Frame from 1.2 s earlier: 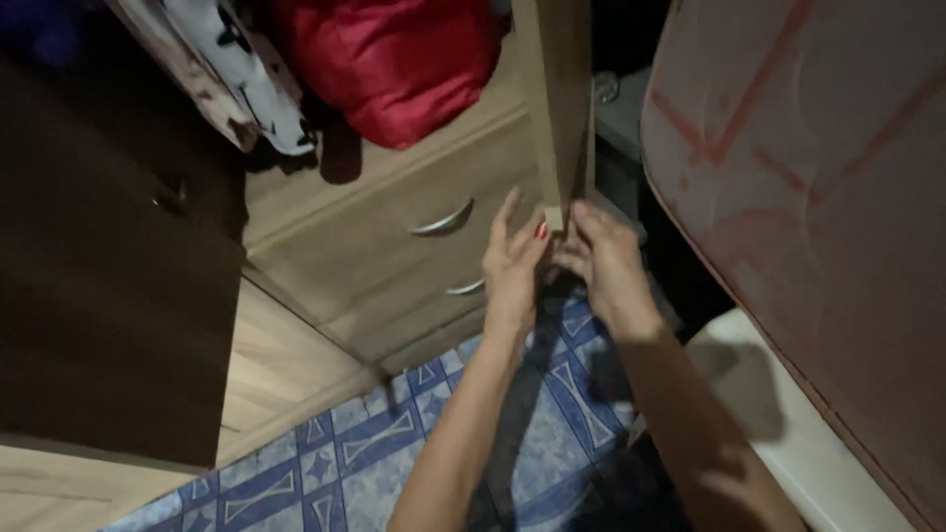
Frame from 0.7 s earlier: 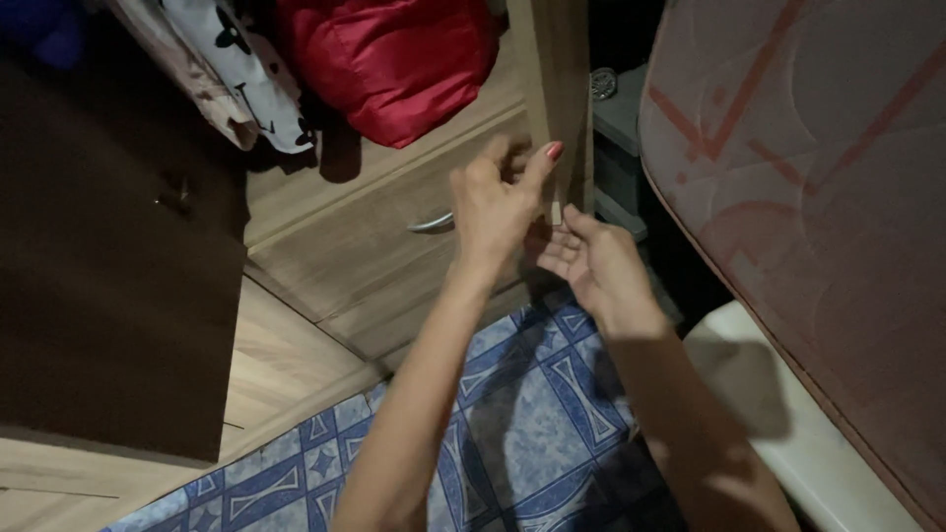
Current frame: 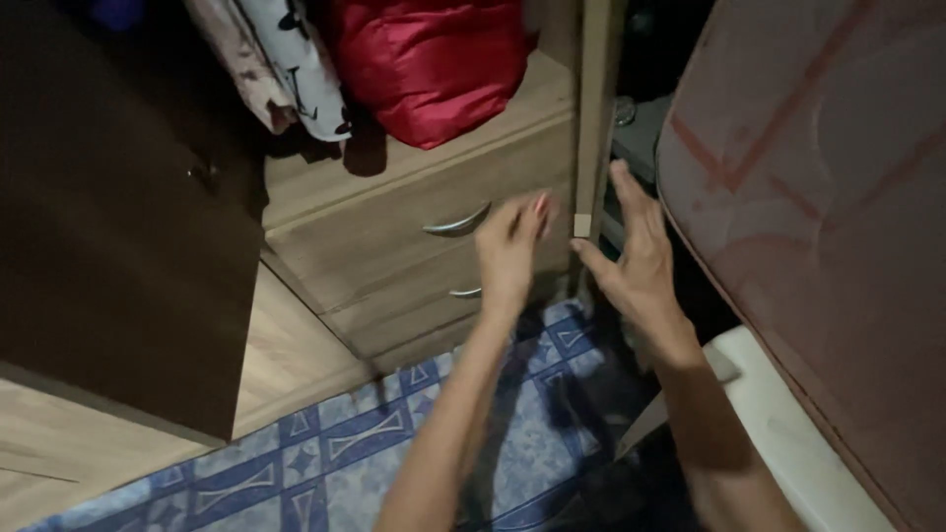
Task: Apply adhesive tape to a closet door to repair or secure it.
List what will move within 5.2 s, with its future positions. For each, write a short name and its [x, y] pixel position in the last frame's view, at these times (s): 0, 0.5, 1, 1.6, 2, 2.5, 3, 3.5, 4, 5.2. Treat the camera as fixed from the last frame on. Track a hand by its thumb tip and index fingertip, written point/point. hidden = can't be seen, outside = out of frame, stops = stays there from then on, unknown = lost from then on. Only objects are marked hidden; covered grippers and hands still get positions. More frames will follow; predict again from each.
light-edged wooden closet door: [596, 106] [616, 70] [626, 62] [607, 47] [616, 40] [619, 58] [626, 72] [635, 65] [642, 63] [646, 69]
left hand: [552, 210]/[556, 206] [575, 246]/[596, 223] [581, 248]/[596, 224] [572, 246]/[568, 202] [565, 243]/[571, 195] [561, 232]/[555, 184] [573, 238]/[569, 189] [571, 240]/[569, 194] [580, 235]/[572, 192] [560, 228]/[569, 187]
right hand: [575, 241]/[620, 165] [581, 224]/[616, 149] [583, 198]/[609, 163] [587, 246]/[592, 208] [596, 239]/[604, 204] [613, 228]/[603, 221] [621, 198]/[614, 202] [629, 178]/[652, 160] [585, 170]/[616, 134] [661, 154]/[644, 162]

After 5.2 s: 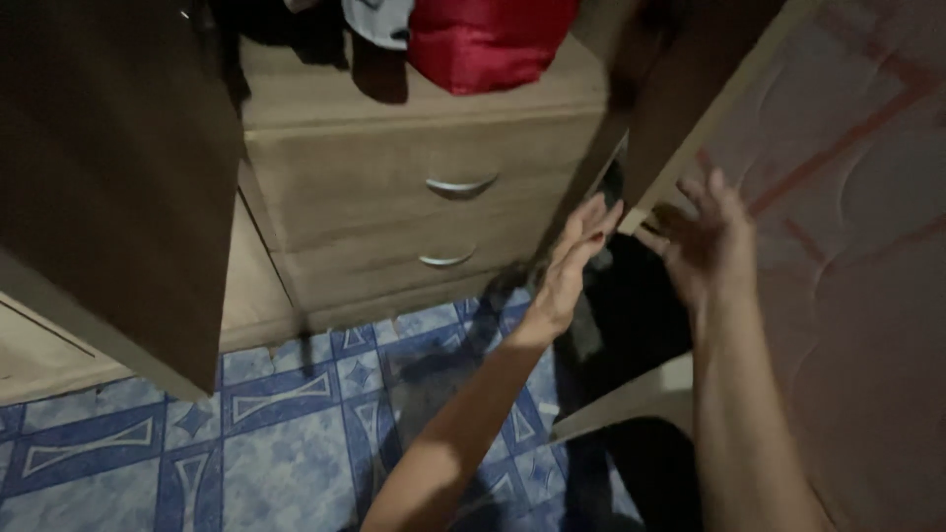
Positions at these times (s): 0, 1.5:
right hand: [708, 180]/[670, 184] [647, 212]/[629, 216]

